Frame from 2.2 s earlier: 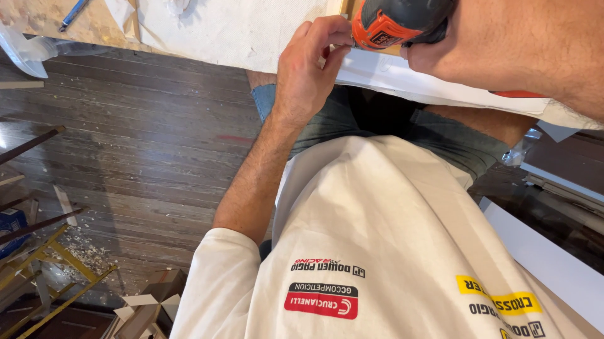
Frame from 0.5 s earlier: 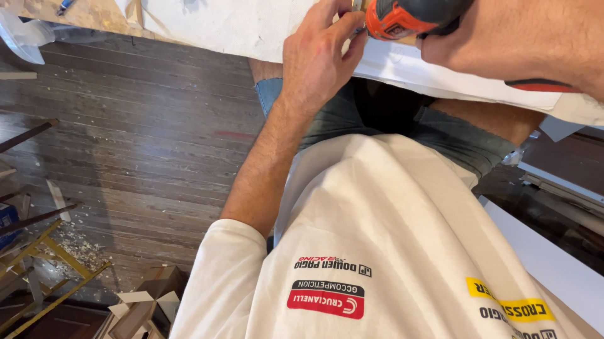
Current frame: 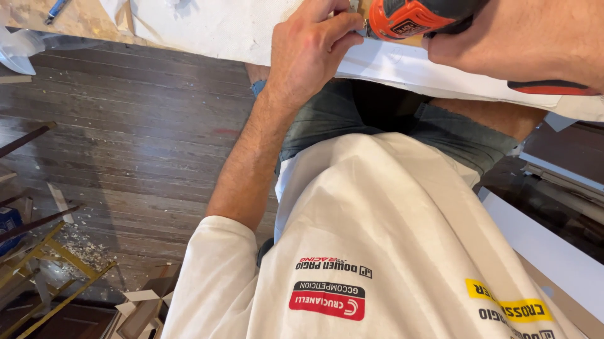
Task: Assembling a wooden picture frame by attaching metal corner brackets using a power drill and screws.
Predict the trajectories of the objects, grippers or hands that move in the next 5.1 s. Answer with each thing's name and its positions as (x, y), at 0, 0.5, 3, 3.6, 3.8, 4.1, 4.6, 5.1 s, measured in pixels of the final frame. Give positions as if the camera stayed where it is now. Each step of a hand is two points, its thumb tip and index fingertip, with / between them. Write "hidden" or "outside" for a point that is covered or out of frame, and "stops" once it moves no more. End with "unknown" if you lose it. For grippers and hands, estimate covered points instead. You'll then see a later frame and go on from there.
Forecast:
orange and black cordless drill: hidden (411, 17) hidden hidden (436, 7) (500, 48) (505, 110) (461, 137)
left hand: (359, 35)/(356, 26) (292, 22)/(270, 30) unknown

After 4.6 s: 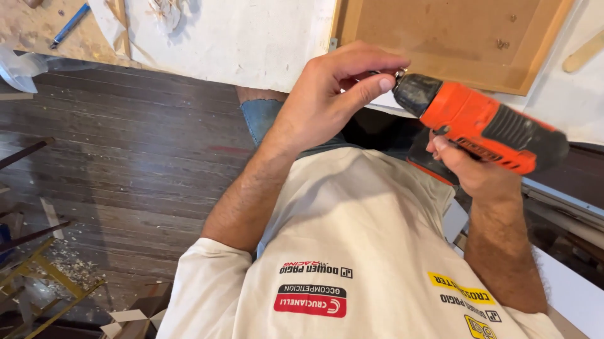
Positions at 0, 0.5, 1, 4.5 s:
orange and black cordless drill: (477, 127) (438, 152) (490, 140) hidden
left hand: (392, 79)/(405, 63) (372, 67)/(376, 67) (379, 64)/(379, 71) (323, 64)/(333, 51)
right hand: (441, 136)/(440, 142) (466, 133)/(442, 125) (454, 147)/(466, 132) unknown

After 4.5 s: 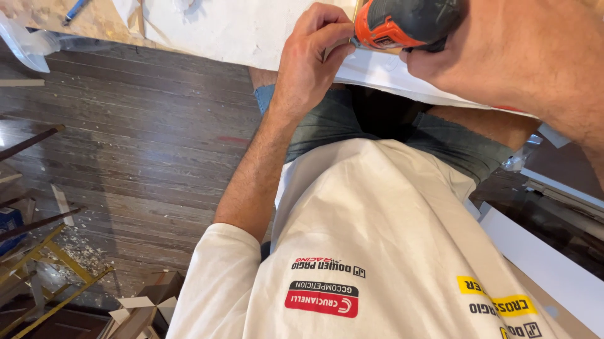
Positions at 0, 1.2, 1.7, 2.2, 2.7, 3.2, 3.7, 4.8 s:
orange and black cordless drill: hidden (407, 36) (420, 43) (418, 43) (412, 43) (542, 25) (537, 75) (533, 78)
left hand: (348, 46)/(360, 31) (348, 44)/outside (349, 46)/outside (343, 42)/outside (343, 30)/outside (353, 28)/outside (472, 34)/(494, 3) (495, 30)/(493, 28)

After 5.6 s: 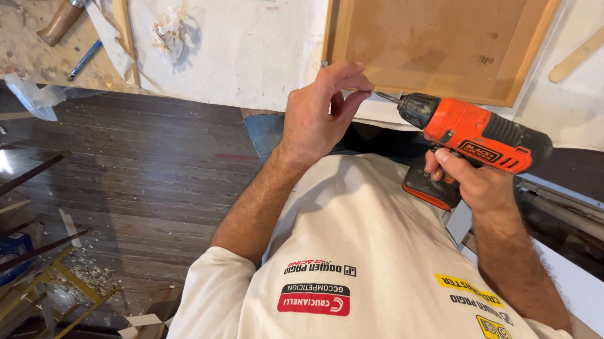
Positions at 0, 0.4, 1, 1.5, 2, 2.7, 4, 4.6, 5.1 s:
orange and black cordless drill: (469, 137) (453, 143) (407, 133) (444, 88) (436, 43) (435, 43) (450, 44) (483, 71) (483, 88)
small metal screw: hidden hidden hidden (335, 18) hidden hidden hidden (377, 28) (376, 49)
left hand: (361, 93)/(356, 70) (356, 97)/(359, 90) (331, 90)/(319, 69) (312, 48)/(306, 43) (304, 44)/(301, 38) (306, 38)/(303, 34) (352, 28)/(343, 20) (380, 28)/(373, 22) (376, 46)/(375, 40)
right hand: (441, 152)/(436, 161) (429, 157)/(427, 162) (398, 150)/(400, 135) (417, 108)/(420, 98) (409, 62)/(410, 60) (407, 64)/(405, 62) (421, 65)/(420, 58) (453, 90)/(449, 78) (453, 110)/(452, 108)

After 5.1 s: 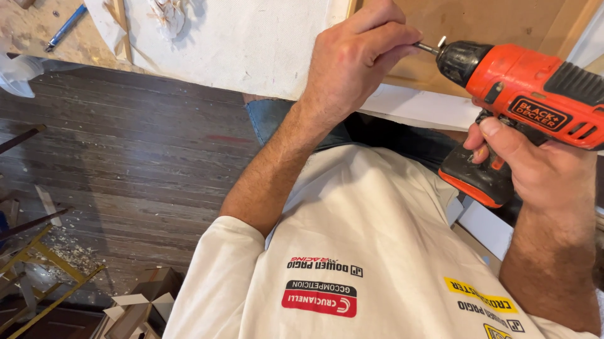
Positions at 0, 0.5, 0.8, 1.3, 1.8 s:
orange and black cordless drill: (524, 96) (455, 133) (430, 126) (424, 120) (417, 120)
small metal screw: (415, 44) (364, 91) (349, 85) (346, 77) (343, 77)
left hand: (414, 40)/(414, 34) (371, 92)/(366, 81) (357, 87)/(335, 46) (352, 84)/(330, 39) (352, 85)/(329, 39)
right hand: (488, 117)/(485, 114) (432, 151)/(453, 155) (411, 145)/(423, 139) (406, 139)/(420, 118) (405, 141)/(414, 118)

